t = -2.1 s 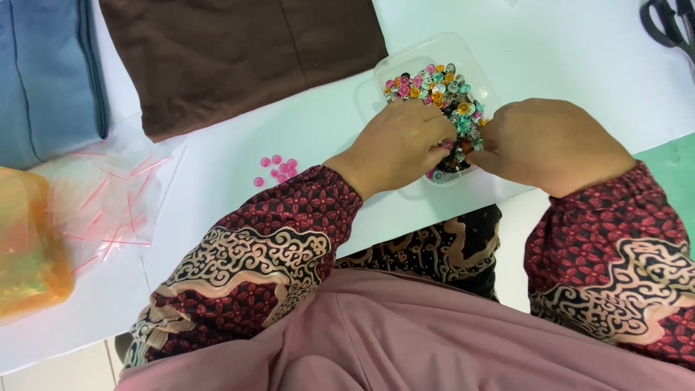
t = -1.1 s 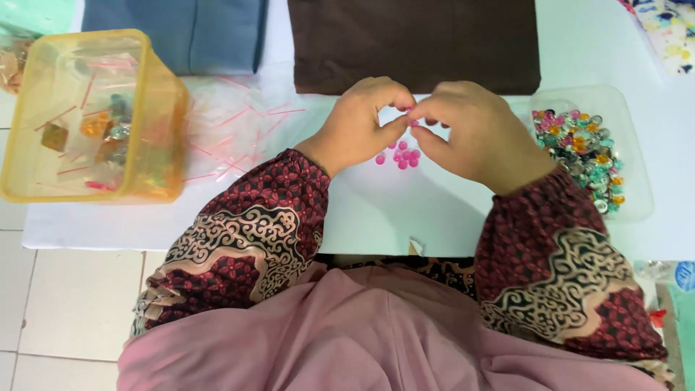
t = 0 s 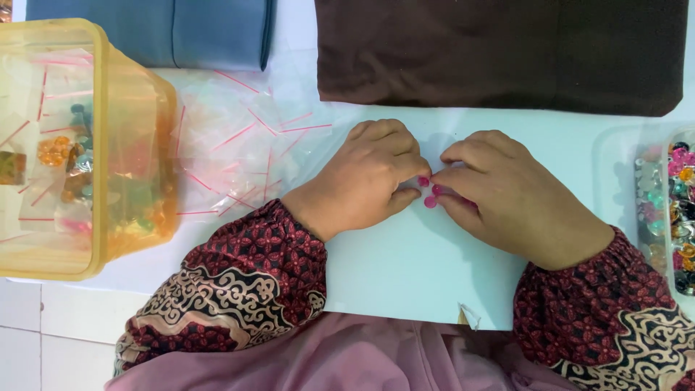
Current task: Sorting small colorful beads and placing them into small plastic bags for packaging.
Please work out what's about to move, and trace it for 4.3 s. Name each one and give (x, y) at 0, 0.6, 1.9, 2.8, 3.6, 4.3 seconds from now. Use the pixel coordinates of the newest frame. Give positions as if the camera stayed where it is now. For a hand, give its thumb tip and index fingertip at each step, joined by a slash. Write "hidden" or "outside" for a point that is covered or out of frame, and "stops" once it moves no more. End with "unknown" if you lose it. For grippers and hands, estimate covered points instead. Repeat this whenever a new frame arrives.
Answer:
left hand: (416, 189)/(423, 179) (412, 188)/(425, 185) (416, 186)/(436, 187) (428, 202)/(440, 185) (435, 214)/(451, 204) (430, 236)/(451, 230)
right hand: (434, 192)/(439, 189) (474, 175)/(453, 165) (482, 183)/(452, 169) (500, 191)/(458, 166) (485, 194)/(446, 179) (475, 220)/(451, 196)

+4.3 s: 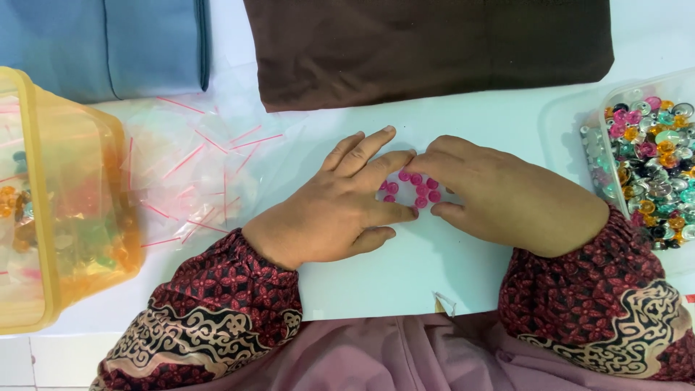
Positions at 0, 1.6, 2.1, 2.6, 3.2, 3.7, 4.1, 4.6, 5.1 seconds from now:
small clear zip bag: hidden hidden hidden hidden hidden hidden (193, 201) (186, 234) (176, 286)
right hand: (433, 207)/(406, 187) (474, 255)/(472, 250) (462, 279)/(465, 278) (454, 267)/(458, 264) (433, 288)/(429, 275) (223, 243)/(205, 241) (183, 194)/(168, 180) (184, 219)/(181, 227) (196, 328)/(175, 343)

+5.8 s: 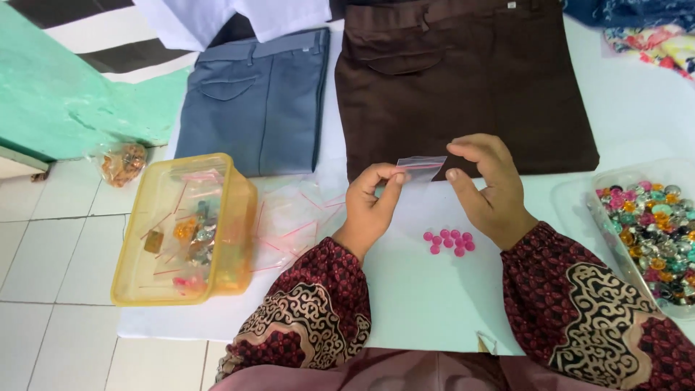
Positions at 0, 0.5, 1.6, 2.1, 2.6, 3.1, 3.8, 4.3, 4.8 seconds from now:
small clear zip bag: (419, 169) (411, 182) (421, 162) (419, 167) (410, 163) (415, 175) (419, 169) (418, 185) (418, 192)
left hand: (403, 176)/(406, 173) (398, 181)/(396, 178) (409, 190)/(414, 188) (413, 200)/(418, 181) (418, 201)/(419, 175) (395, 177)/(396, 174) (427, 206)/(419, 167) (430, 207)/(429, 172) (426, 202)/(428, 181)
right hand: (453, 167)/(451, 148) (434, 184)/(429, 186) (430, 187)/(427, 188) (432, 188)/(427, 184) (429, 186)/(426, 184) (442, 180)/(445, 179) (440, 178)/(442, 174) (435, 193)/(429, 189) (435, 194)/(432, 188)

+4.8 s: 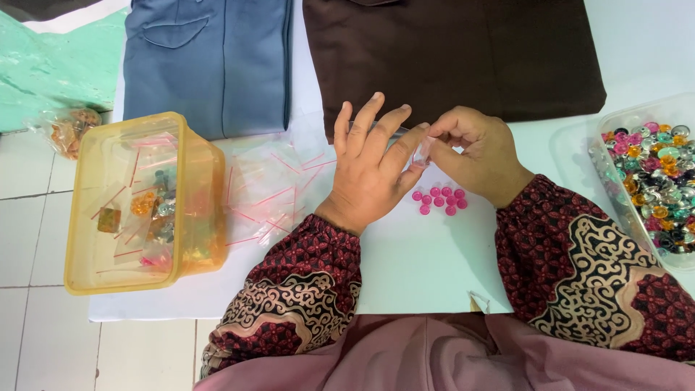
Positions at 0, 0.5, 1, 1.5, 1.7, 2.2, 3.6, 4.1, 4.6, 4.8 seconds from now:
small clear zip bag: (413, 143) (371, 117) (406, 144) (416, 155) (419, 159) (422, 168) (412, 158) (395, 143) (406, 163) (399, 151)
pair of pink beads: (460, 199) (460, 199) (465, 195) (459, 156) (455, 149) (443, 159) (393, 170) hidden hidden hidden
pair of pink beads: (448, 195) (448, 195) (448, 195) (448, 195) (448, 195) (448, 195) (452, 150) (386, 162) hidden hidden
left hand: (422, 154)/(425, 128) (393, 139)/(369, 96) (424, 175)/(402, 114) (431, 184)/(420, 129) (434, 188)/(424, 132) (444, 199)/(435, 141) (433, 183)/(419, 129) (414, 166)/(394, 112) (412, 187)/(409, 125) (415, 172)/(405, 119)
right hand: (431, 145)/(428, 138) (469, 180)/(458, 180) (463, 208)/(464, 202) (459, 165)/(458, 165) (452, 151)/(457, 144) (444, 166)/(447, 149) (450, 152)/(452, 148) (452, 150)/(454, 125) (448, 195)/(431, 200) (448, 200)/(448, 206)

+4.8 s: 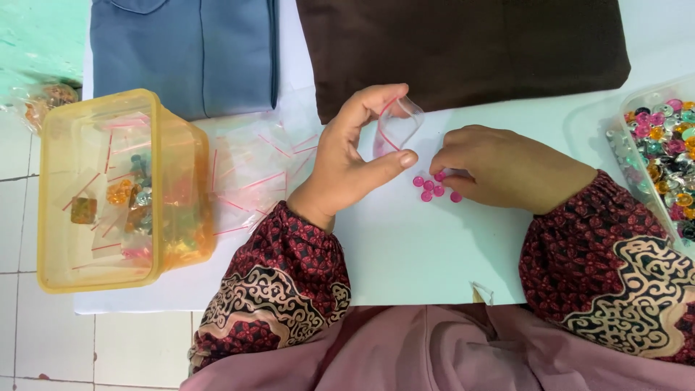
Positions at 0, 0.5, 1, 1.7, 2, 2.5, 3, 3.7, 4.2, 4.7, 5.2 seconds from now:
small clear zip bag: (396, 127) (415, 150) (344, 92) (364, 104) (369, 111) (372, 113) (396, 137) (359, 105) (386, 117) (395, 128) (423, 152)
pink bead: (440, 175) (421, 159) hidden hidden hidden hidden hidden hidden hidden hidden hidden
pair of pink beads: (433, 188) (433, 188) (433, 188) (433, 188) (433, 188) (440, 184) (458, 137) (342, 121) hidden hidden hidden
pair of pink beads: (422, 189) (422, 189) (422, 189) (422, 189) (422, 189) (422, 189) (422, 189) (422, 189) (422, 189) (448, 142) (456, 135)
left hand: (414, 152)/(403, 89) (432, 173)/(424, 114) (362, 105)/(345, 58) (391, 130)/(372, 76) (387, 136)/(380, 81) (383, 134)/(381, 78) (420, 164)/(413, 103) (394, 135)/(370, 74) (409, 145)/(391, 82) (418, 157)/(403, 97) (440, 188)/(435, 121)
right hand: (449, 180)/(448, 186) (444, 152)/(439, 134) (457, 198)/(461, 197) (443, 156)/(439, 141) (434, 201)/(421, 190) (445, 187)/(446, 194) (455, 141)/(456, 138) (443, 141)/(440, 125) (414, 198)/(420, 187) (451, 140)/(448, 141) (466, 137)/(464, 140)

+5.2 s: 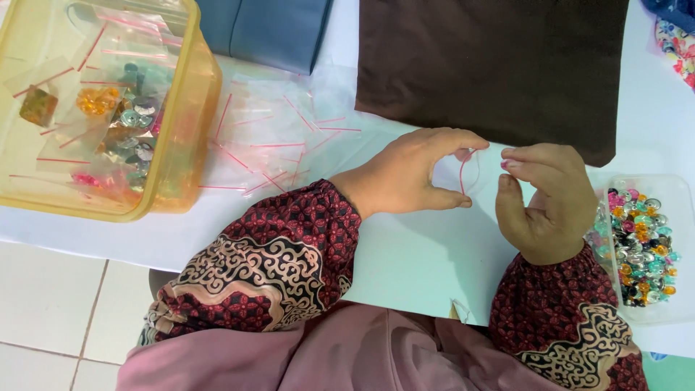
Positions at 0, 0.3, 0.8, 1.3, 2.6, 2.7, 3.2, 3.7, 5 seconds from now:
small clear zip bag: (462, 171) (459, 171) (400, 72) (457, 150) (491, 144) (492, 138) (492, 136) (490, 132) (480, 147)
pair of pink beads: (506, 165) (500, 167) (381, 91) hidden hidden hidden hidden hidden hidden
left hand: (465, 207)/(483, 146) (462, 204)/(480, 145) (437, 113)/(421, 48) (478, 181)/(471, 115) (453, 169)/(454, 162) (454, 167)/(456, 160) (450, 158)/(457, 153) (450, 160)/(457, 149) (446, 153)/(454, 148)
right hand: (512, 169)/(514, 172) (504, 170)/(503, 173) (495, 168)/(502, 162) (446, 181)/(473, 156) (463, 164)/(478, 145) (468, 164)/(483, 145) (465, 163)/(478, 142) (459, 170)/(473, 145) (462, 165)/(465, 157)

